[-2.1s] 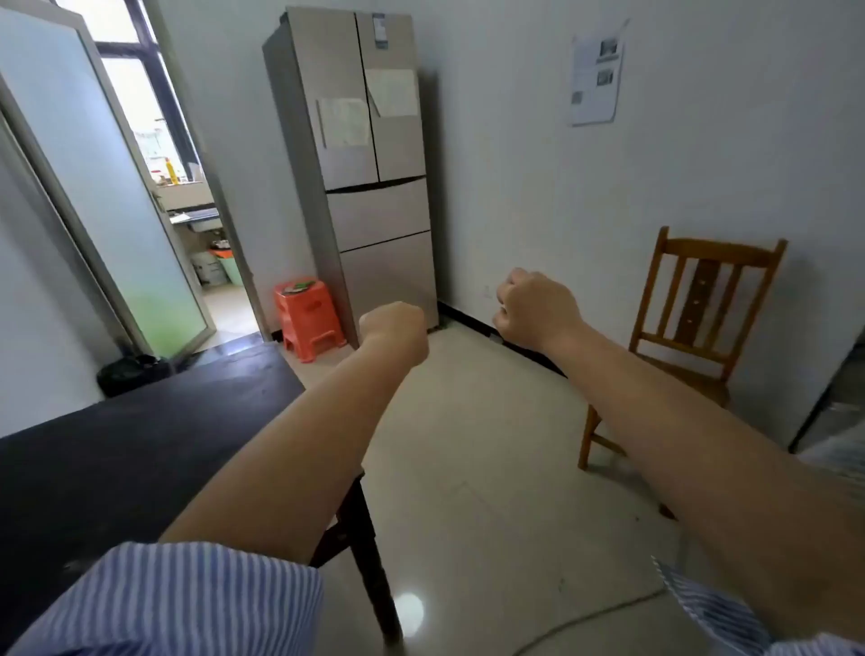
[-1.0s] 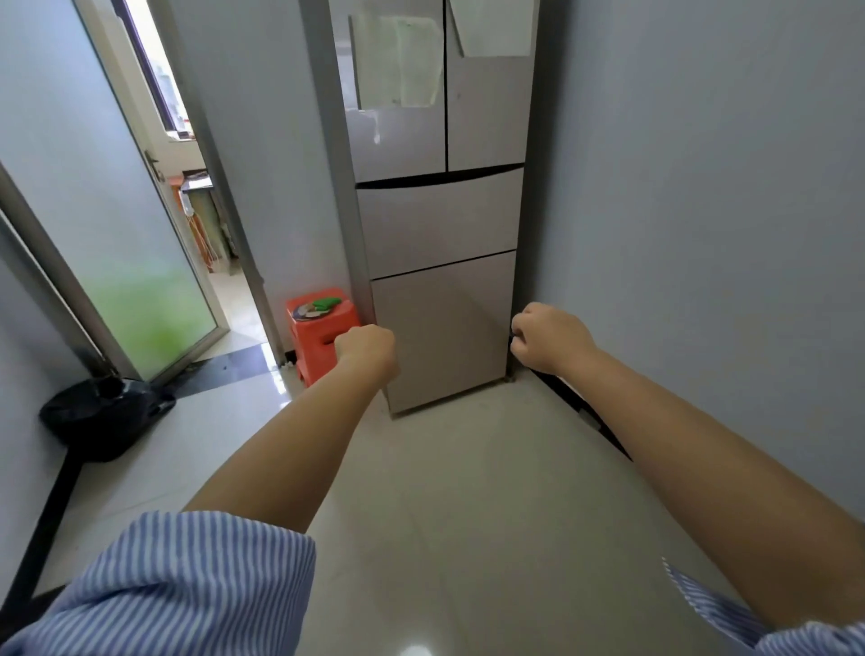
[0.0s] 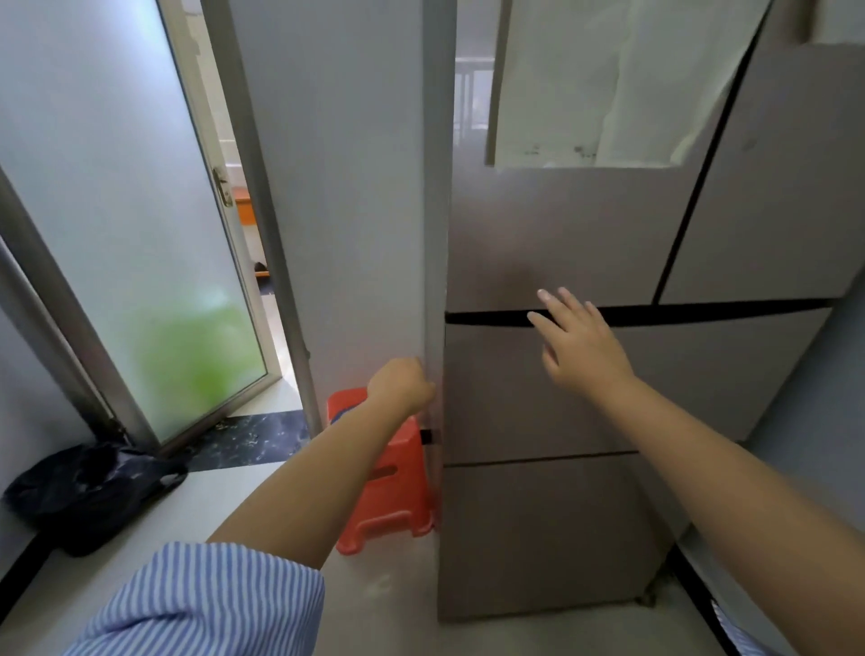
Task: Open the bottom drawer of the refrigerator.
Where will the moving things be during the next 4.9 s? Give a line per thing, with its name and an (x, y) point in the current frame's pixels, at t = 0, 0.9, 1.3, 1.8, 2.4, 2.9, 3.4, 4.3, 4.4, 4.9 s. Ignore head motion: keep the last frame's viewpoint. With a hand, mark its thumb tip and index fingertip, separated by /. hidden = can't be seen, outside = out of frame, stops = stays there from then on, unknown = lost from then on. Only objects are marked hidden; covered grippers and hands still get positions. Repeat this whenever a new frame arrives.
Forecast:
grey refrigerator compartment door: (615, 385) (613, 414) (668, 440) outside outside outside (833, 420) stops
clear plastic refrigerator drawer: hidden hidden (553, 366) (553, 366) (553, 366) (553, 366) (553, 366) (569, 384) (569, 387) (579, 387)
left hand: (425, 383)/(412, 373) (475, 406)/(461, 386) (492, 524)/(485, 493) (840, 554)/(826, 513) outside outside outside (537, 368)/(546, 359) (530, 364)/(539, 354) (543, 387)/(545, 361)
right hand: (552, 351)/(538, 316) (527, 318)/(504, 294) (625, 423)/(606, 410) outside outside outside outside (610, 352)/(607, 348) (609, 351)/(600, 344) (616, 361)/(620, 354)

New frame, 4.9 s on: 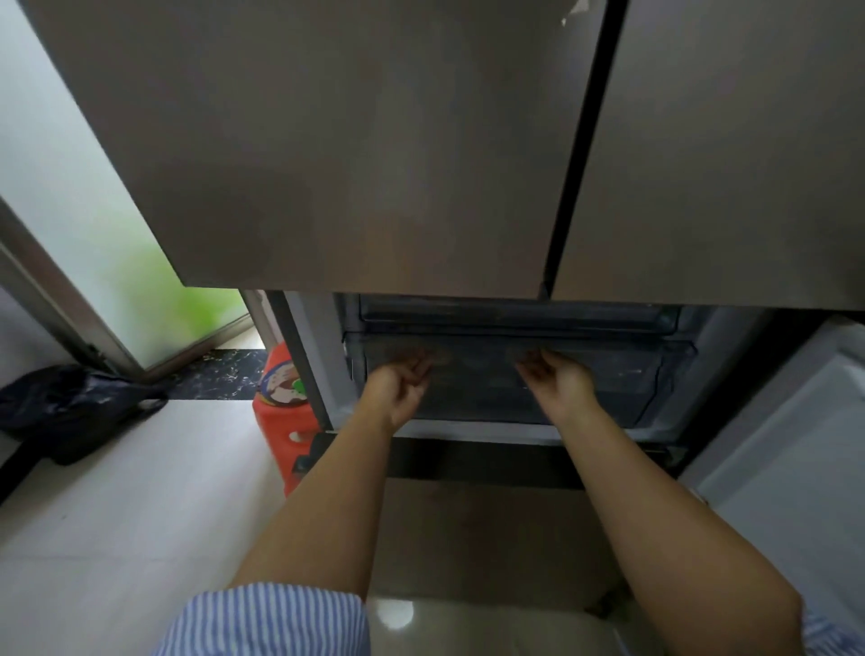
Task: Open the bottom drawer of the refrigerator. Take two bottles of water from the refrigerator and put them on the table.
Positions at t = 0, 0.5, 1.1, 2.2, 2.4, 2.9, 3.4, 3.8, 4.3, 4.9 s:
clear plastic refrigerator drawer: (507, 379) (519, 451) (533, 510) (501, 487) stops
water bottle with red label: hidden (616, 487) (616, 487) (591, 478) (590, 478) (621, 469) outside hidden hidden hidden
water bottle with red label: hidden (693, 505) (693, 505) (650, 480) (655, 481) (714, 483) (815, 655) hidden hidden hidden
left hand: (411, 386)/(423, 348) (396, 534)/(405, 502) (391, 614)/(407, 604) (586, 375)/(559, 376) (606, 390)/(565, 371) (601, 376)/(594, 384) (577, 527)/(580, 534) unknown
right hand: (535, 358)/(536, 351) (559, 498)/(563, 486) (591, 597)/(592, 597) (602, 386)/(598, 387) (601, 385)/(602, 381) (682, 369)/(699, 368) (738, 436)/(717, 418) unknown

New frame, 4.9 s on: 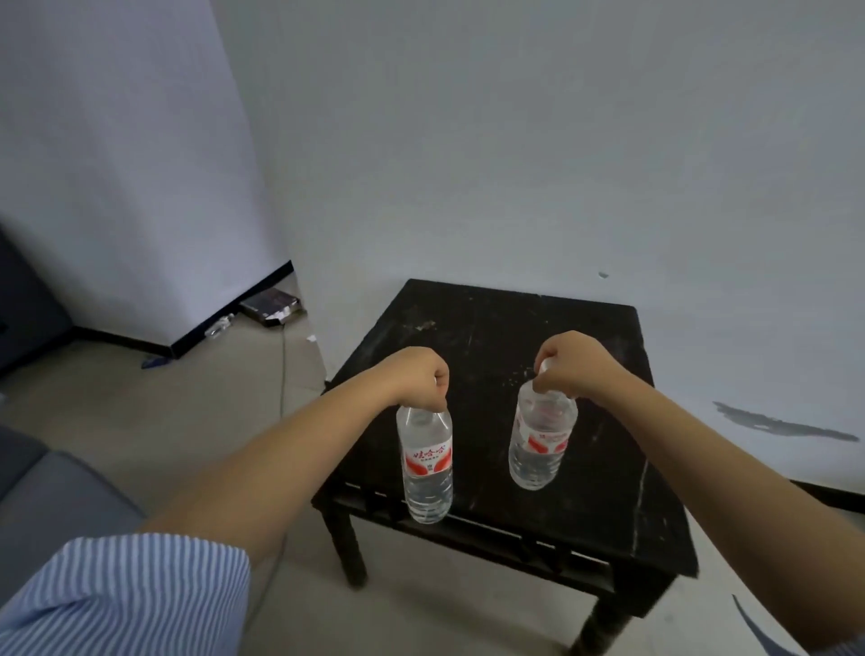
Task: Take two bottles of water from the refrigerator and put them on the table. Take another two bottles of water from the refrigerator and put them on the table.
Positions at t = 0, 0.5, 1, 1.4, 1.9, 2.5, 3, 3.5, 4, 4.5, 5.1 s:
water bottle with red label: (426, 457) (378, 301) (400, 258) (417, 249) (423, 247) stops
water bottle with red label: (542, 433) (456, 314) (445, 255) stops
left hand: (442, 400)/(443, 400) (392, 278)/(389, 274) (407, 241)/(408, 241) (423, 235)/(426, 236) (427, 235)/(430, 229) (428, 205)/(434, 204) (508, 205)/(515, 207) outside unknown
right hand: (529, 383)/(530, 374) (454, 291)/(458, 280) (450, 235)/(448, 233) (445, 233)/(446, 227) (440, 233)/(447, 228) (461, 204)/(465, 203) (550, 205)/(561, 199) outside unknown

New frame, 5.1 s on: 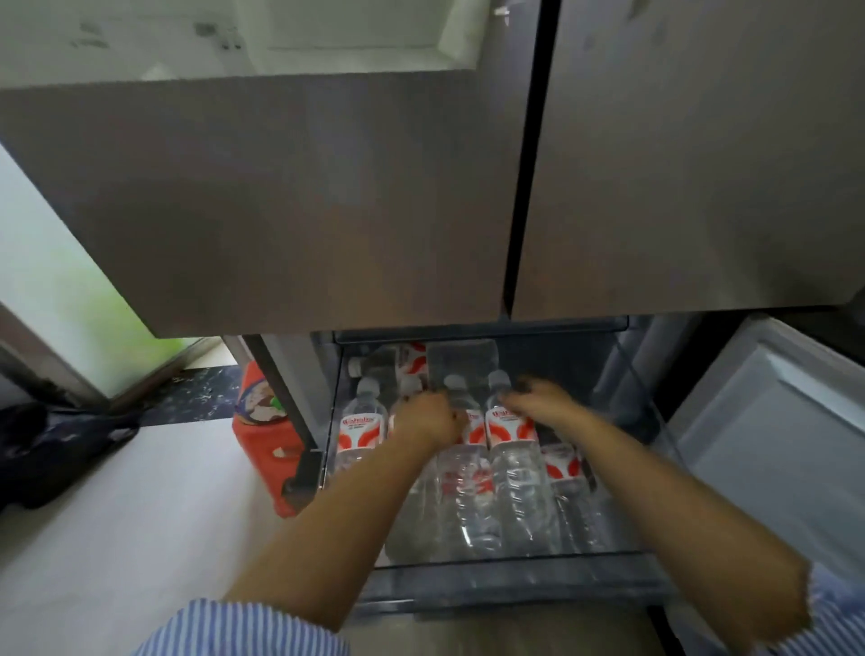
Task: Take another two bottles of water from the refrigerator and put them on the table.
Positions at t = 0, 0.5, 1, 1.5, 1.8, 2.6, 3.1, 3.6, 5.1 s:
water bottle with red label: (469, 473) (481, 478) (507, 470) (575, 628) hidden hidden hidden hidden hidden
water bottle with red label: (519, 467) (551, 466) (593, 493) (754, 587) hidden hidden hidden hidden hidden
left hand: (459, 409)/(449, 416) (489, 388)/(465, 387) (546, 391)/(532, 383) (523, 406)/(487, 407) outside unknown
right hand: (495, 395)/(499, 396) (544, 390)/(545, 396) (602, 411)/(633, 421) (654, 404)/(675, 390) outside/(355, 617) unknown

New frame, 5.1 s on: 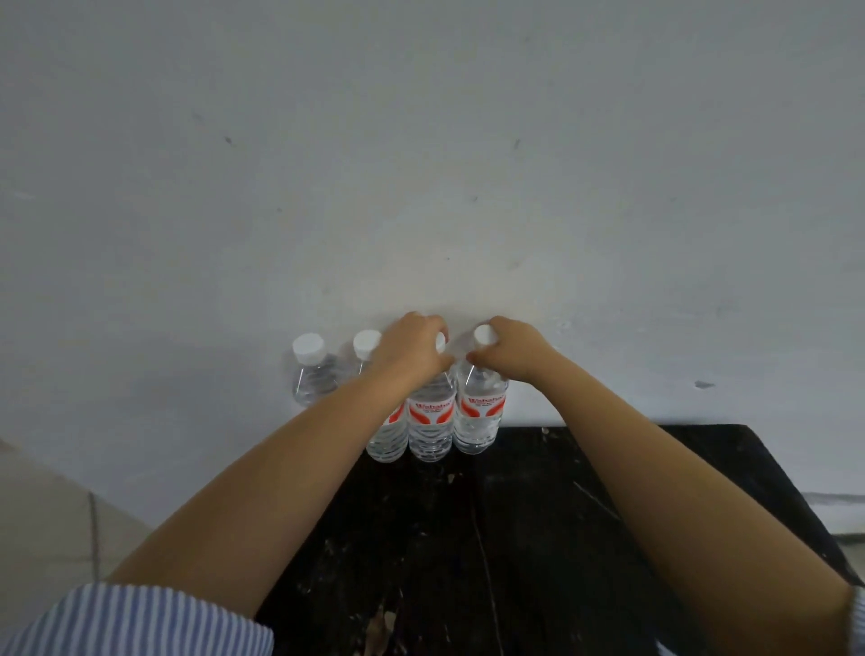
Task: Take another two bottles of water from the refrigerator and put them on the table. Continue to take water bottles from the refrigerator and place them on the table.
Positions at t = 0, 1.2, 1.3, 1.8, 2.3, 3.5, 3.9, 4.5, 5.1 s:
water bottle with red label: (431, 406) (422, 376) stops
water bottle with red label: (480, 399) (492, 418) stops

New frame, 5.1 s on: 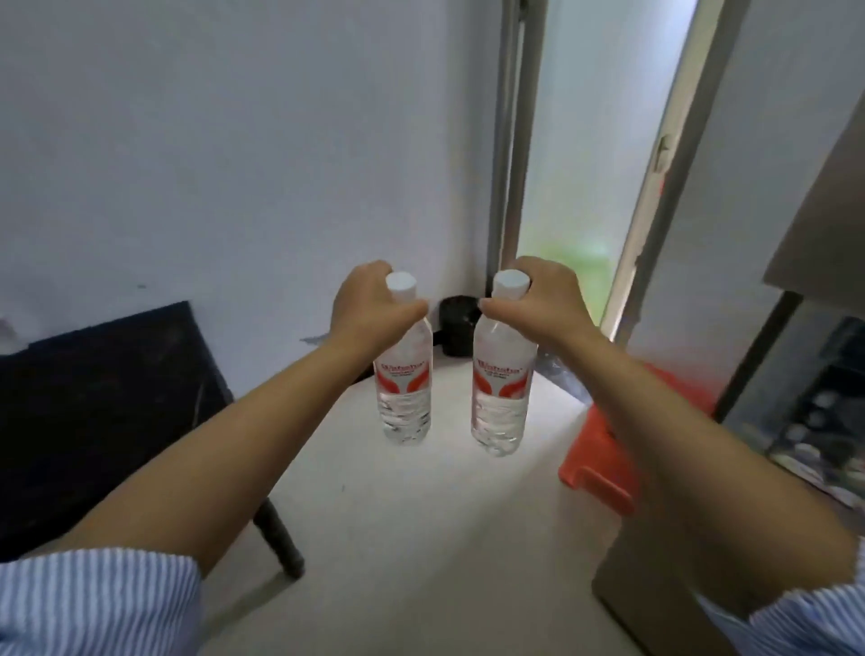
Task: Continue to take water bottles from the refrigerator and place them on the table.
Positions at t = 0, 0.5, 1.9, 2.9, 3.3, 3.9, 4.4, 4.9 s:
water bottle with red label: (403, 368) outside outside (24, 300) (29, 304) (29, 304) hidden hidden
water bottle with red label: (503, 372) (116, 411) (43, 285) (58, 297) (62, 296) (62, 296) hidden hidden
left hand: (424, 294)/(399, 291) outside outside (15, 274)/(8, 266) outside (83, 242)/(106, 244) (370, 344)/(391, 338) (720, 455)/(715, 450)
right hand: (480, 301)/(499, 302) (55, 361)/(76, 340) (9, 256)/(25, 251) (37, 269)/(45, 261) (35, 219)/(39, 211) (143, 236)/(160, 226) (452, 420)/(475, 412) outside

